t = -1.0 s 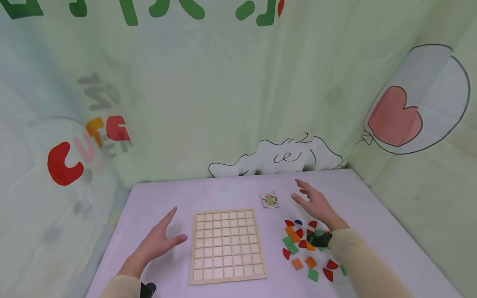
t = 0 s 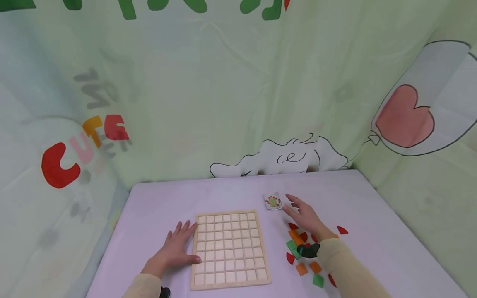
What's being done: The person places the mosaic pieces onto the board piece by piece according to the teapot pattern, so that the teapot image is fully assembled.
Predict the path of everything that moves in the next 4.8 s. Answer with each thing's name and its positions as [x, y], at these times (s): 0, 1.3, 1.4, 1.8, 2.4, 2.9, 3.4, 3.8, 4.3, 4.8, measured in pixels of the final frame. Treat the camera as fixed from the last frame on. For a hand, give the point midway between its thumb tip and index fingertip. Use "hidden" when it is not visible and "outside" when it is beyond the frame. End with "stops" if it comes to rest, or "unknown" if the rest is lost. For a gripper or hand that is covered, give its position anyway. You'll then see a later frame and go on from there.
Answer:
teapot pattern card: [273, 201] [275, 205] [275, 208] [273, 221] [272, 227] stops
right hand: [295, 201] [288, 207] [289, 210] [286, 222] [285, 227] [291, 225] [308, 220] [312, 225] [313, 226] [316, 227]

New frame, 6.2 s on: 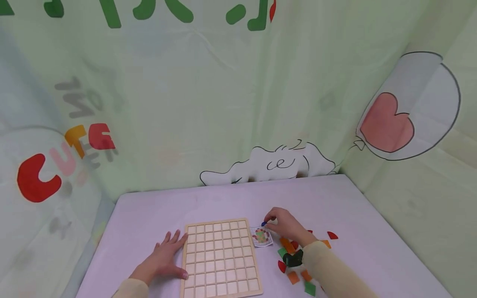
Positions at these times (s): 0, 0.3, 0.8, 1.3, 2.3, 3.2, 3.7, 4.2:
blue semicircle tile: [264, 223] [247, 223] [230, 224] [219, 226] stops
right hand: [275, 225] [259, 225] [241, 225] [232, 226] [229, 228] [231, 226] [234, 224] [230, 227]

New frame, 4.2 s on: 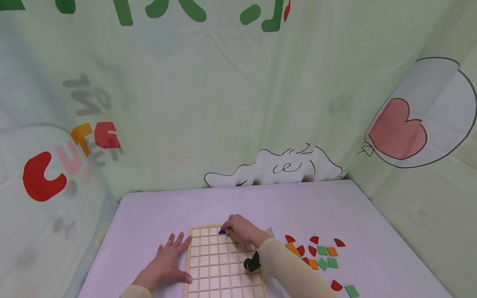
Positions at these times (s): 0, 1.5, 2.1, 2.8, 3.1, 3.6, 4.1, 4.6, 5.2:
red quarter-circle tile: [288, 274] [288, 274] [288, 274] [285, 273] [284, 271] [269, 257] [242, 248] [220, 241] [214, 239]
right hand: [235, 231] [303, 240] [298, 272] [295, 274] [294, 272] [279, 259] [252, 250] [234, 240] [227, 239]

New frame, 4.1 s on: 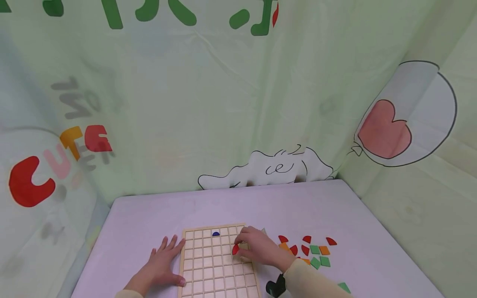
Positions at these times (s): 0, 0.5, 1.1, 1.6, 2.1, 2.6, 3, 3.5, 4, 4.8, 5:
red quarter-circle tile: [236, 249] [214, 242] [208, 241] stops
right hand: [246, 251] [228, 241] [221, 240] [220, 243] [220, 238] [222, 237] [248, 225] [290, 224] [299, 240] [295, 247] [295, 245]

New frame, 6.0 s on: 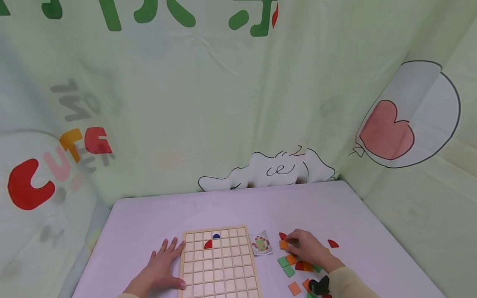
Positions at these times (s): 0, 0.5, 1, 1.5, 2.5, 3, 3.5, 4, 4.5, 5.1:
orange square tile: [284, 245] [280, 237] [259, 236] [233, 237] [218, 242] stops
right hand: [295, 246] [292, 238] [271, 237] [247, 238] [232, 243] [231, 244] [234, 241] [234, 242] [249, 235] [283, 229]

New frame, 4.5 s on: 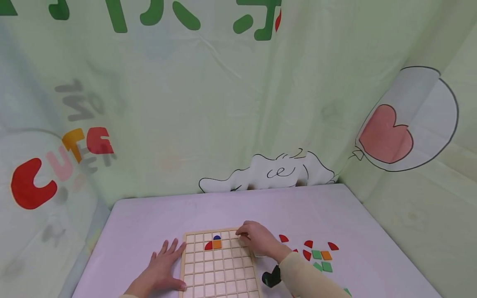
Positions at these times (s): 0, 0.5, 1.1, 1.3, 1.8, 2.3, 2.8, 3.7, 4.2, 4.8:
red quarter-circle tile: [295, 251] [295, 251] [295, 251] [295, 253] [295, 252] [295, 251] [284, 240] [234, 240] [228, 243] [226, 243]
right hand: [249, 237] [284, 230] [303, 243] [303, 250] [304, 253] [304, 253] [293, 241] [245, 241] [238, 244] [236, 244]

